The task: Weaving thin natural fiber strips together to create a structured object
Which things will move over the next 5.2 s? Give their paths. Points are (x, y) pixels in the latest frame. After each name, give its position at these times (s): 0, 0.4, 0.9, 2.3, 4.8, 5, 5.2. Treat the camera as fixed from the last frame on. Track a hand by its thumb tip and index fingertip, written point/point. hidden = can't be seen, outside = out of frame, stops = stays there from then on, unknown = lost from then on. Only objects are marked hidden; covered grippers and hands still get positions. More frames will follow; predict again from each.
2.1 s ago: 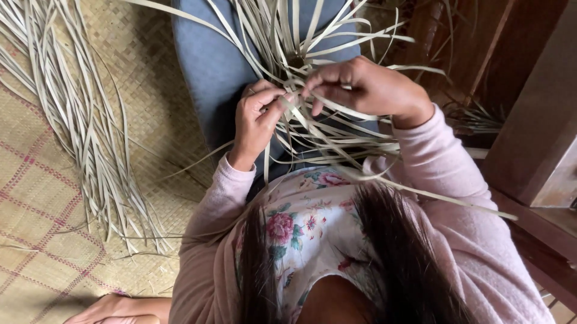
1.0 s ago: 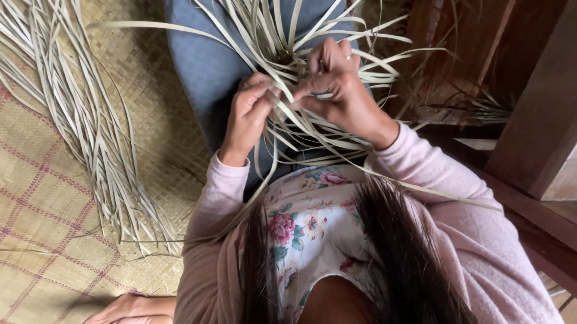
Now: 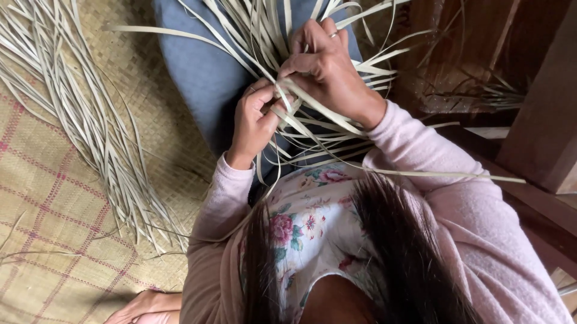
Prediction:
partly woven fiber basket with loose strip ends: (285, 92) (286, 94) (289, 97) (288, 91) (276, 82) (268, 79) (266, 84)
right hand: (288, 80)/(282, 78) (298, 82)/(293, 77) (296, 80)/(300, 84) (302, 78)/(291, 77) (324, 118)/(295, 89) (321, 125)/(300, 92) (323, 143)/(303, 96)

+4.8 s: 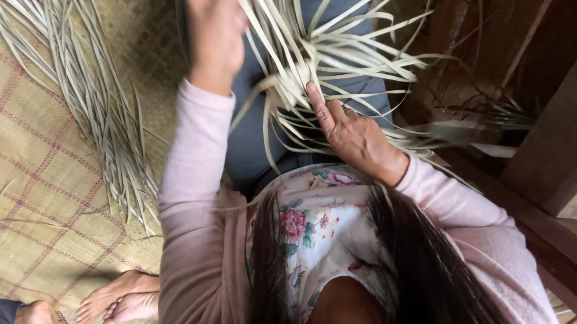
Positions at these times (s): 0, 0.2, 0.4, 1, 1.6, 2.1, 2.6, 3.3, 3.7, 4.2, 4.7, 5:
partly woven fiber basket with loose strip ends: (294, 76) (286, 72) (285, 77) (321, 85) (307, 85) (312, 71) (319, 74) (313, 69) (312, 80) (303, 75) (302, 74) (307, 72)
right hand: (337, 118)/(313, 85) (333, 124)/(317, 88) (333, 143)/(320, 93) (339, 112)/(344, 109) (307, 119)/(312, 116) (320, 109)/(354, 77) (296, 123)/(309, 94) (392, 138)/(391, 87) (324, 106)/(325, 102) (329, 82)/(332, 76) (322, 79)/(315, 70) (322, 63)/(321, 59)

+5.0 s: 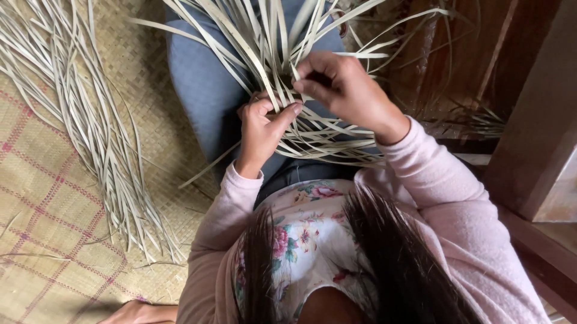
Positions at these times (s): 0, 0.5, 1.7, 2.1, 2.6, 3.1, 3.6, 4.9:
partly woven fiber basket with loose strip ends: (286, 95) (288, 99) (287, 96) (284, 100) (278, 102) (279, 105) (290, 112) (292, 117)
left hand: (302, 108)/(300, 107) (301, 116)/(294, 110) (197, 125)/(181, 110) (275, 118)/(265, 124) (262, 134)/(264, 123) (269, 127)/(266, 126) (284, 129)/(279, 132) (289, 130)/(286, 128)
right hand: (297, 88)/(297, 84) (199, 164)/(198, 170) (302, 117)/(286, 101) (294, 124)/(278, 113) (290, 123)/(272, 113) (296, 121)/(281, 109) (320, 107)/(311, 102) (283, 106)/(286, 98)

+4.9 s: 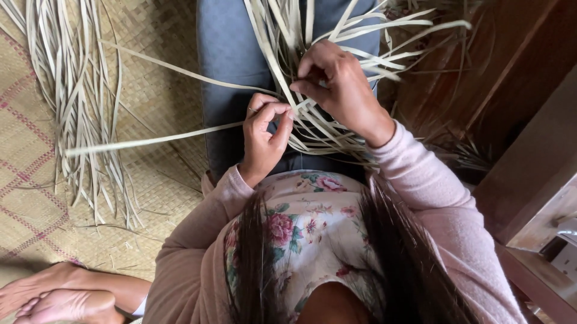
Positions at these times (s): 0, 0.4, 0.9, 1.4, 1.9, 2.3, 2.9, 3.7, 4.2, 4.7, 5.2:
partly woven fiber basket with loose strip ends: (302, 101) (301, 104) (308, 95) (311, 97) (309, 100) (308, 98) (312, 96) (313, 97) stops
left hand: (293, 114)/(291, 111) (294, 114)/(293, 110) (293, 110)/(294, 112) (301, 110)/(302, 110) (312, 114)/(305, 119) (311, 116)/(306, 116) (308, 105)/(300, 117) (313, 106)/(303, 115) (319, 117)/(308, 117) (312, 100)/(312, 110) (318, 106)/(312, 111)
right hand: (295, 86)/(304, 79) (291, 96)/(294, 96) (306, 130)/(302, 133) (307, 128)/(315, 120) (316, 95)/(306, 101) (312, 101)/(316, 99) (312, 139)/(318, 133) (317, 125)/(324, 125) (345, 86)/(334, 81) (321, 114)/(323, 108) (354, 115)/(362, 113)

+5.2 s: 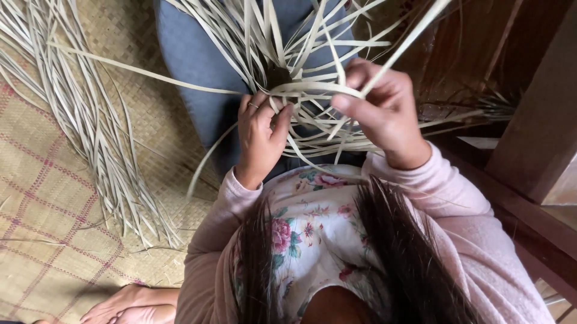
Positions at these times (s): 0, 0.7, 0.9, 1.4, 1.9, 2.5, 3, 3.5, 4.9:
left hand: (294, 107)/(290, 113) (296, 108)/(292, 113) (295, 108)/(291, 112) (294, 100)/(290, 111) (291, 91)/(290, 107) (301, 97)/(301, 109) (288, 85)/(288, 98) (270, 185)/(263, 188) (272, 122)/(270, 120)
right hand: (327, 111)/(336, 106) (307, 107)/(307, 115) (306, 97)/(306, 105) (367, 32)/(360, 38) (304, 135)/(296, 128) (310, 105)/(311, 109) (227, 159)/(218, 152) (288, 127)/(286, 101) (406, 129)/(403, 117)

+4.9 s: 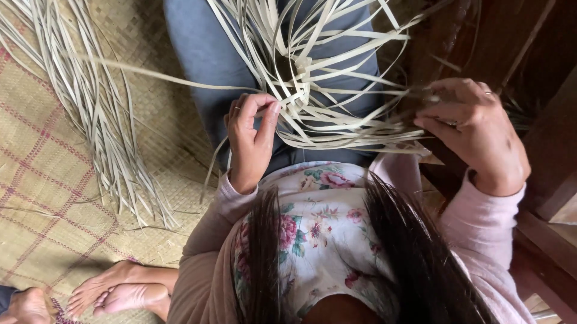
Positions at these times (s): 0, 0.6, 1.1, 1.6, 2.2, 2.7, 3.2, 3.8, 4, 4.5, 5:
partly woven fiber basket with loose strip ends: (294, 92) (299, 97) (302, 98) (300, 102) (297, 98) (297, 99) (299, 96) (300, 96) (300, 96) (302, 95) (301, 91)
left hand: (280, 107)/(277, 105) (289, 117)/(288, 117) (295, 112)/(294, 114) (293, 111)/(290, 112) (292, 109)/(292, 112) (294, 112)/(292, 114) (297, 107)/(300, 108) (302, 112)/(298, 111) (302, 110)/(298, 110) (302, 106)/(298, 105) (303, 102)/(301, 106)
right hand: (423, 125)/(422, 111) (321, 106)/(321, 101) (313, 90)/(312, 86) (318, 111)/(315, 100) (322, 121)/(316, 73) (298, 107)/(298, 99) (305, 123)/(298, 120) (300, 93)/(304, 84) (307, 105)/(308, 86) (316, 115)/(308, 107) (317, 81)/(301, 67)

